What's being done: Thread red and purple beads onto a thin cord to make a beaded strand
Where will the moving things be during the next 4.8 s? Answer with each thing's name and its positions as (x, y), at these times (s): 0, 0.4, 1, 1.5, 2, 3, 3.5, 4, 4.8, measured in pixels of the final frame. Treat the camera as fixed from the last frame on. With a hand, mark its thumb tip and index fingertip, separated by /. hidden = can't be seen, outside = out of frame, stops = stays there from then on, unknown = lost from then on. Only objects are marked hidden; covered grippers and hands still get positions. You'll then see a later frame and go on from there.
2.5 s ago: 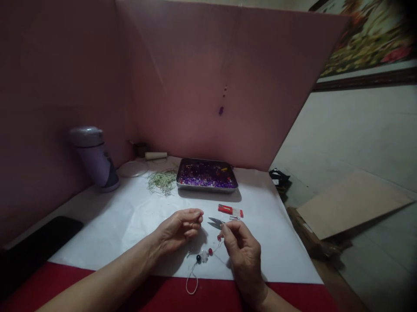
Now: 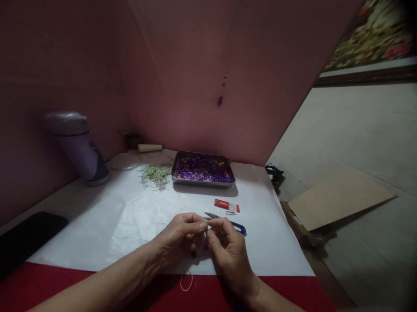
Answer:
left hand: (209, 224)/(203, 228) (209, 220)/(200, 228) (206, 214)/(199, 224) (195, 215)/(194, 209) (207, 222)/(209, 225) (208, 224)/(206, 227) (208, 227)/(206, 227) (209, 225)/(200, 229) (208, 218)/(200, 227)
right hand: (208, 232)/(208, 228) (206, 233)/(204, 235) (206, 226)/(209, 234) (210, 226)/(210, 233) (209, 231)/(208, 237) (208, 234)/(210, 243) (208, 233)/(210, 244) (206, 235)/(205, 241) (207, 231)/(206, 238)

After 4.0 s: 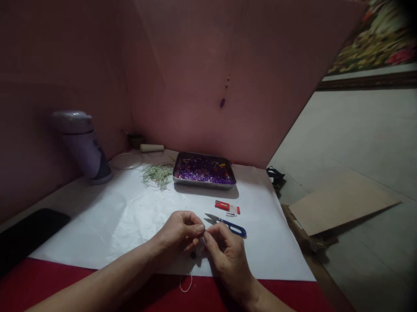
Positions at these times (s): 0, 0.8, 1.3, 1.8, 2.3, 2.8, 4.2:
thin cord strung with beads: (199, 251) (200, 251) (200, 254) (203, 248) (204, 248) (204, 248) (206, 245)
left hand: (209, 226)/(200, 230) (208, 219)/(200, 227) (206, 218)/(202, 224) (211, 221)/(210, 224) (215, 232)/(215, 230) (211, 230)/(209, 231) (205, 226)/(204, 232)
right hand: (207, 235)/(205, 242) (207, 232)/(207, 239) (206, 230)/(204, 237) (218, 216)/(216, 221) (214, 221)/(214, 226) (219, 216)/(219, 221) (227, 210)/(225, 215)

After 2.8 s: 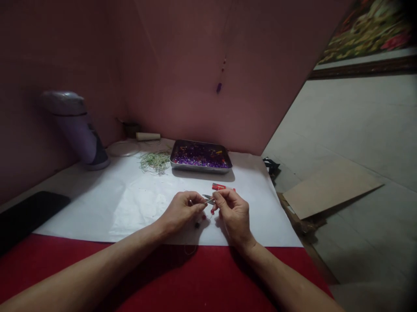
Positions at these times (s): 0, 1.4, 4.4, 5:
left hand: (208, 205)/(206, 207) (202, 203)/(201, 209) (193, 184)/(193, 180) (196, 196)/(196, 202)
right hand: (215, 193)/(215, 198) (222, 187)/(221, 194) (216, 187)/(214, 192) (213, 193)/(212, 198)

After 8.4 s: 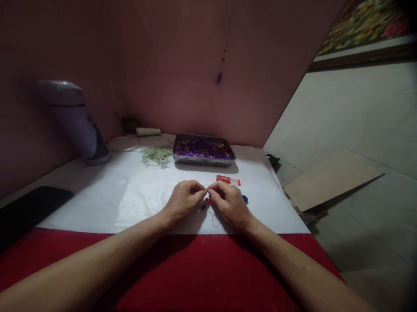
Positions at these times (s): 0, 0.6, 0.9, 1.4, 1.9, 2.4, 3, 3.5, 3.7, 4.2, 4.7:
right hand: (210, 190)/(208, 195) (210, 190)/(209, 196) (210, 190)/(211, 197) (215, 182)/(208, 191) (209, 195)/(211, 200) (207, 193)/(208, 191) (210, 191)/(211, 197) (207, 193)/(208, 198) (208, 194)/(207, 200) unknown

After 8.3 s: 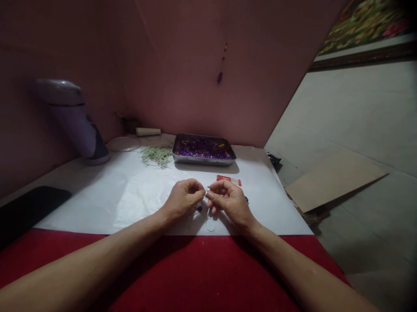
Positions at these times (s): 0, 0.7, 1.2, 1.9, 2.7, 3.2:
left hand: (203, 193)/(204, 196) (203, 193)/(205, 198) (204, 192)/(206, 196) (197, 187)/(199, 189) (205, 188)/(203, 187) (210, 192)/(206, 193)

